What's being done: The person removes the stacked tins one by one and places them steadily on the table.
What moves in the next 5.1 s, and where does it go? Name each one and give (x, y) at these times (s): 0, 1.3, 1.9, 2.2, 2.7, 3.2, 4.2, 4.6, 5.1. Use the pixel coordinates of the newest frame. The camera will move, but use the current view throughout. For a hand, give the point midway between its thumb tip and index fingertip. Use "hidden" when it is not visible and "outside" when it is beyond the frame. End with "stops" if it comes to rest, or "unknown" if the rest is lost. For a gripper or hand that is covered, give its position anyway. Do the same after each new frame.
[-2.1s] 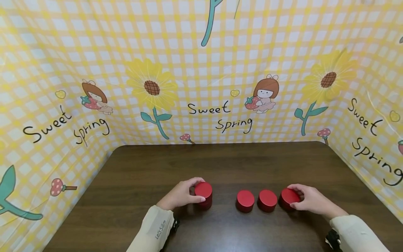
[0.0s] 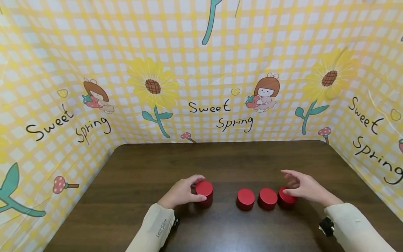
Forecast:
left hand: (199, 187) (195, 188) (195, 189) (195, 191) (196, 193) stops
right hand: (274, 181) (250, 179) (232, 178) (223, 180) (212, 182) (201, 185) (195, 187) (196, 187) (199, 187)

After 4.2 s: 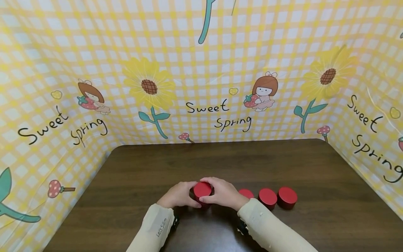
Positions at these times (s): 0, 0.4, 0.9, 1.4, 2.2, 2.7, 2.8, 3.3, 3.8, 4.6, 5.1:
round red tin: (203, 191) (203, 191) (207, 190) (218, 187) (243, 185) (260, 184) (263, 183) (284, 181) (302, 181) (309, 188) (309, 192)
right hand: (194, 188) (194, 189) (197, 188) (208, 186) (233, 182) (250, 181) (252, 180) (273, 178) (291, 177) (298, 184) (299, 188)

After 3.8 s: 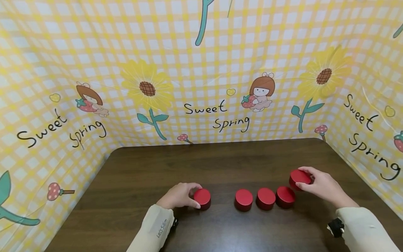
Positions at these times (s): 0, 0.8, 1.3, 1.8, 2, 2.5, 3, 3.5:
round red tin: (300, 180) (307, 187) (307, 191) stops
round red tin: (202, 199) (202, 199) (202, 199) (202, 199) (202, 199) (209, 199) (217, 200) (220, 201)
left hand: (195, 197) (195, 197) (195, 197) (195, 197) (195, 197) (202, 197) (209, 199) (212, 199)
right hand: (289, 176) (296, 183) (297, 187) stops

